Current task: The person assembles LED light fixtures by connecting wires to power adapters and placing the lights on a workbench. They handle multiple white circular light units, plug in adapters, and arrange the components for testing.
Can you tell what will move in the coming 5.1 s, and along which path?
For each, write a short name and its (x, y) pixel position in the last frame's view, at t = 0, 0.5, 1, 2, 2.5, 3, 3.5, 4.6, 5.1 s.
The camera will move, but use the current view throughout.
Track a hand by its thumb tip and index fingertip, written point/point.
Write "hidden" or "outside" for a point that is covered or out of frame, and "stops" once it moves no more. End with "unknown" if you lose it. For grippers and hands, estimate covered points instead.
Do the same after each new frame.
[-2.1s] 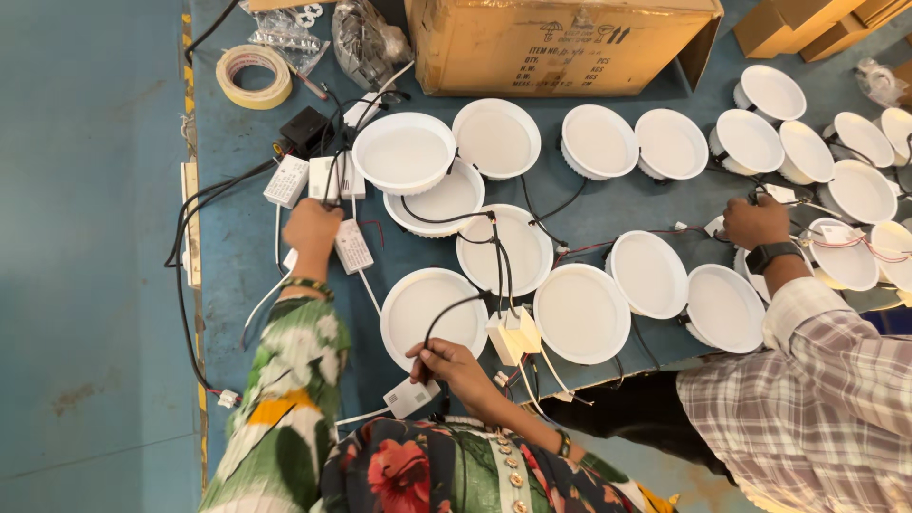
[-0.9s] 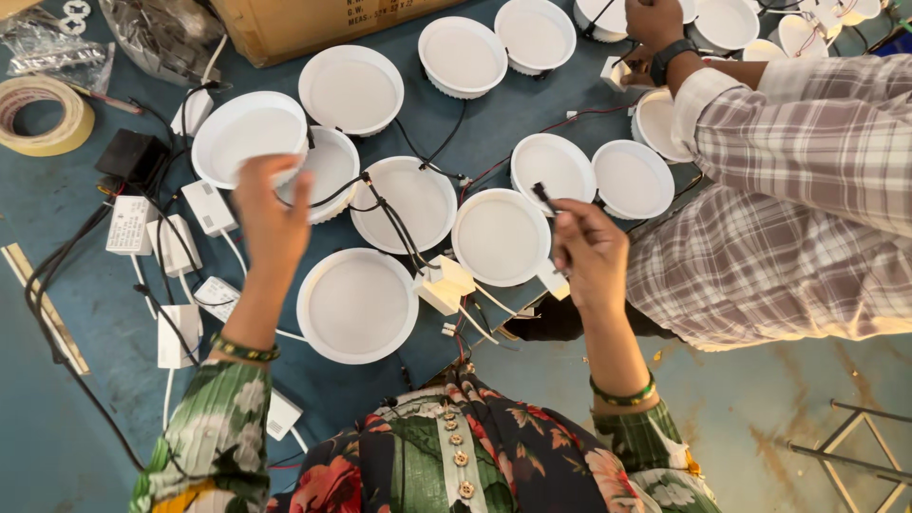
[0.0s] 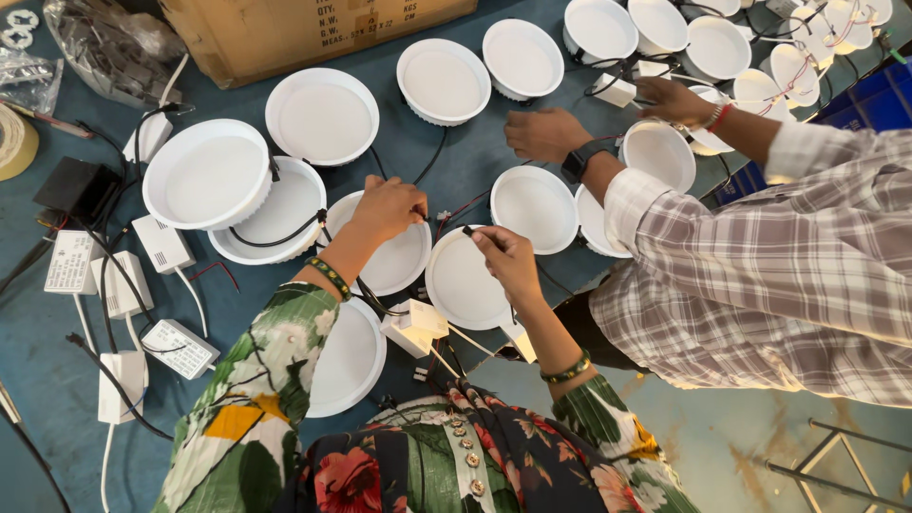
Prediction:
white LED driver with black cable: (520, 339) (493, 319) (490, 318) (485, 314) (471, 260) (483, 270) hidden hidden hidden
white LED driver with black cable: (121, 386) (121, 386) (121, 386) (121, 386) (121, 386) (121, 386) (121, 386) (421, 383) (439, 378)
left hand: (419, 222)/(417, 218) (405, 218)/(407, 217) (402, 216)/(405, 215) (399, 212)/(403, 214) (381, 145)/(383, 130) (134, 278)/(114, 275) (157, 252)/(163, 255) (428, 359)/(423, 359) (414, 259)/(413, 257)
right hand: (476, 235)/(471, 235) (431, 218)/(429, 224) (426, 216)/(424, 225) (419, 210)/(420, 222) (414, 145)/(410, 143) (400, 248)/(391, 237) (348, 413)/(340, 401) (452, 270)/(429, 259) (477, 286)/(476, 276)

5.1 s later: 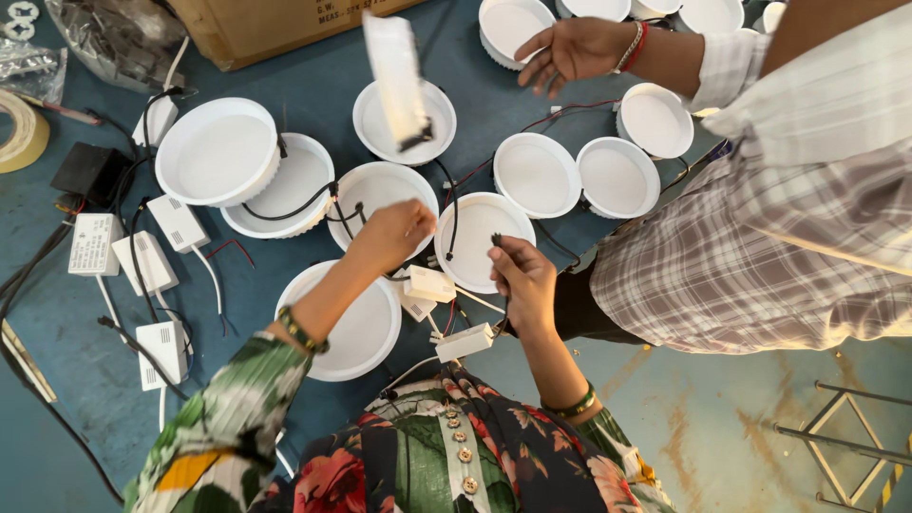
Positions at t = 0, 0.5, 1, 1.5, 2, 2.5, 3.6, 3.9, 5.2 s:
white LED driver with black cable: (463, 342) (473, 349) (474, 351) (477, 349) (475, 343) (476, 340) (470, 271) (475, 325) (475, 325)
bunch of white LED drivers: (142, 265) (142, 265) (142, 265) (142, 265) (142, 265) (142, 265) (142, 265) (142, 265) (165, 255)
left hand: (430, 228)/(429, 227) (449, 251)/(448, 251) (466, 240)/(466, 243) (466, 245)/(464, 245) (465, 246)/(461, 246) (464, 243)/(458, 244) (273, 139)/(259, 104) (155, 375)/(150, 401) (174, 265)/(146, 269)
right hand: (496, 250)/(494, 242) (497, 274)/(488, 276) (488, 256)/(475, 268) (482, 253)/(471, 264) (474, 259)/(480, 256) (472, 254)/(479, 250) (472, 127)/(485, 104) (405, 198)/(408, 158) (296, 304)/(290, 288)

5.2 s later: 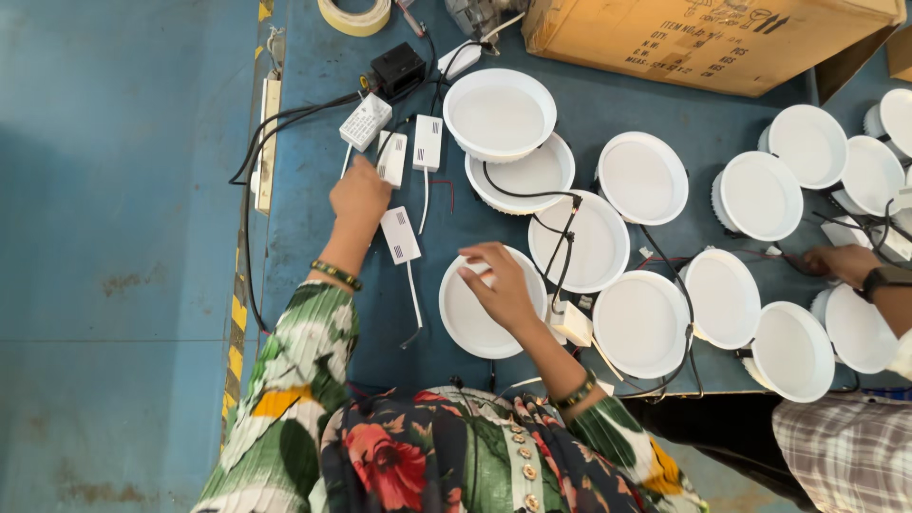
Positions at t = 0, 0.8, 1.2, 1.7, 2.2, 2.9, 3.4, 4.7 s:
bunch of white LED drivers: (388, 164) (381, 173) (384, 176) (373, 68) (394, 112) outside outside outside
small white LED driver: (428, 143) (423, 144) (423, 156) (406, 92) (637, 193) outside outside outside
left hand: (385, 175)/(366, 164) (366, 173)/(354, 171) (369, 173)/(355, 174) (318, 61)/(323, 52) outside outside outside outside
right hand: (461, 269)/(462, 253) (379, 186)/(378, 191) (377, 185)/(369, 195) (369, 116)/(362, 104) (682, 217)/(612, 199) outside outside outside

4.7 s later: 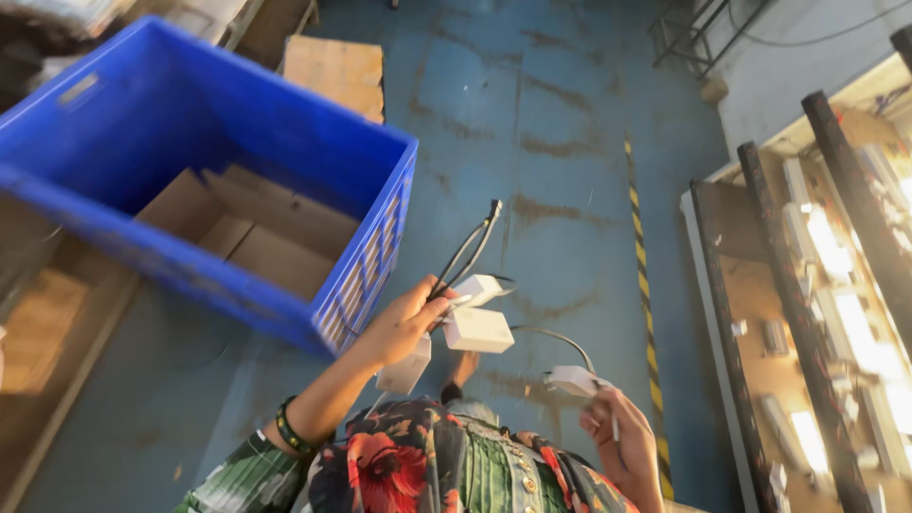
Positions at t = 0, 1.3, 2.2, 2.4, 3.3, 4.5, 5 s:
bunch of white LED drivers: (459, 325) outside outside outside outside outside outside
small white LED driver: (573, 380) outside outside outside stops
left hand: (445, 301)/(453, 302) outside outside outside outside outside outside
right hand: (615, 392)/(593, 395) outside outside outside outside outside outside

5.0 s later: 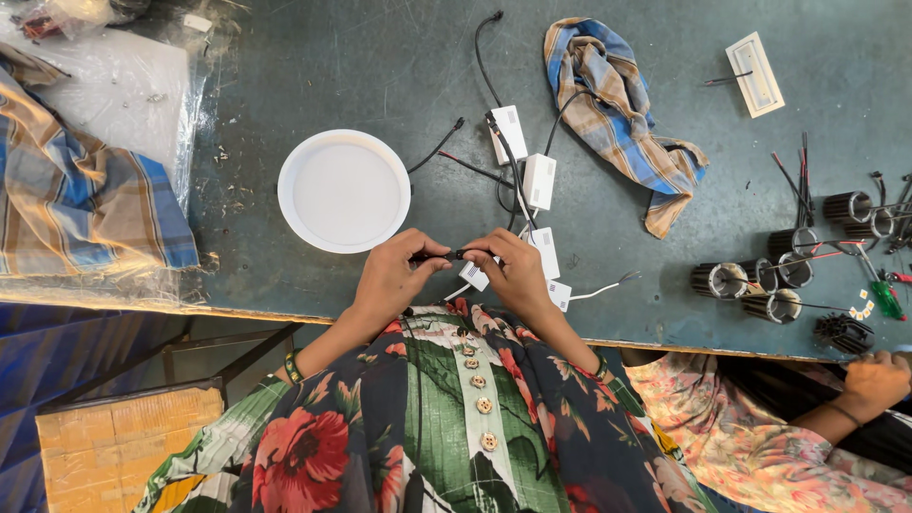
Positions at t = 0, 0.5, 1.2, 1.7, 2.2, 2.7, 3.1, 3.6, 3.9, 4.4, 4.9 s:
bunch of white LED drivers: (527, 202) (531, 203) (534, 201) (537, 200) (540, 198) (543, 197) (543, 198) (539, 200) (535, 199) (534, 185) (538, 187)
left hand: (446, 264)/(443, 252) (446, 261)/(445, 252) (450, 260)/(450, 252) (454, 265)/(449, 257) (456, 266)/(447, 257) (458, 263)/(457, 253) (461, 264)/(462, 260) (427, 296)/(423, 290) (373, 299)/(364, 297) (327, 265)/(355, 260) outside
right hand: (467, 254)/(468, 248) (468, 260)/(471, 249) (481, 254)/(478, 248) (477, 257)/(475, 251) (479, 257)/(474, 252) (483, 255)/(479, 252) (485, 260)/(479, 258) (460, 283)/(459, 269) (530, 222)/(532, 214) (518, 175)/(527, 160) (544, 195)/(540, 189)

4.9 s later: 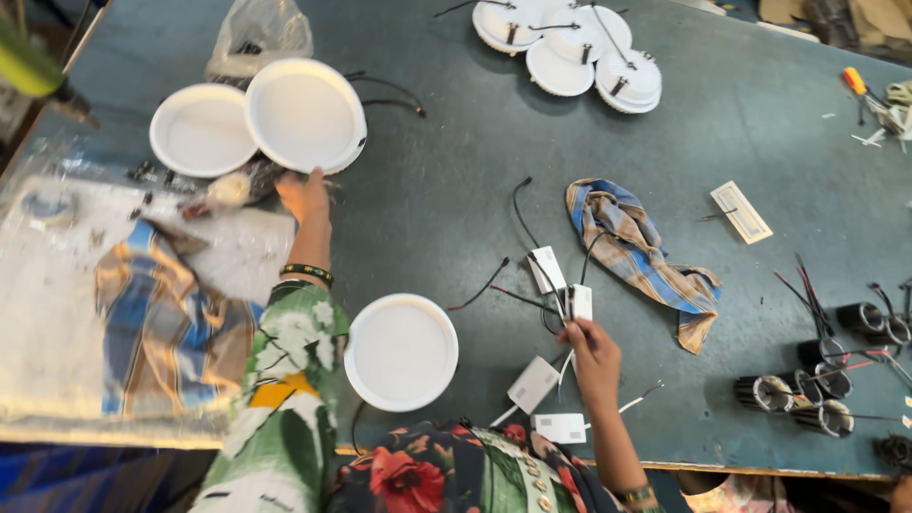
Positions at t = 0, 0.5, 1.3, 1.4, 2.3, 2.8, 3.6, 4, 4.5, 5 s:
bunch of white LED drivers: (561, 316) (564, 328) (564, 325) (565, 327) (575, 333) (570, 326) (571, 326) (571, 324) (568, 321) (567, 317)
stack of round white lights: (305, 117) (300, 124) (319, 199) (329, 208) stops
left hand: (318, 160)/(294, 162) (313, 163)/(292, 171) (373, 236)/(365, 207) (420, 249)/(427, 221) (437, 267)/(443, 254) (428, 293)/(433, 279) (431, 297)/(434, 282) (434, 295)/(437, 281) stops
right hand: (573, 327)/(568, 321) (587, 360)/(584, 352) (547, 330)/(546, 320) (552, 337)/(555, 318) (497, 327)/(499, 312) (455, 297)/(456, 285) (455, 301)/(459, 290) (458, 293)/(458, 288) (448, 304)/(453, 286) (448, 293)/(453, 286)

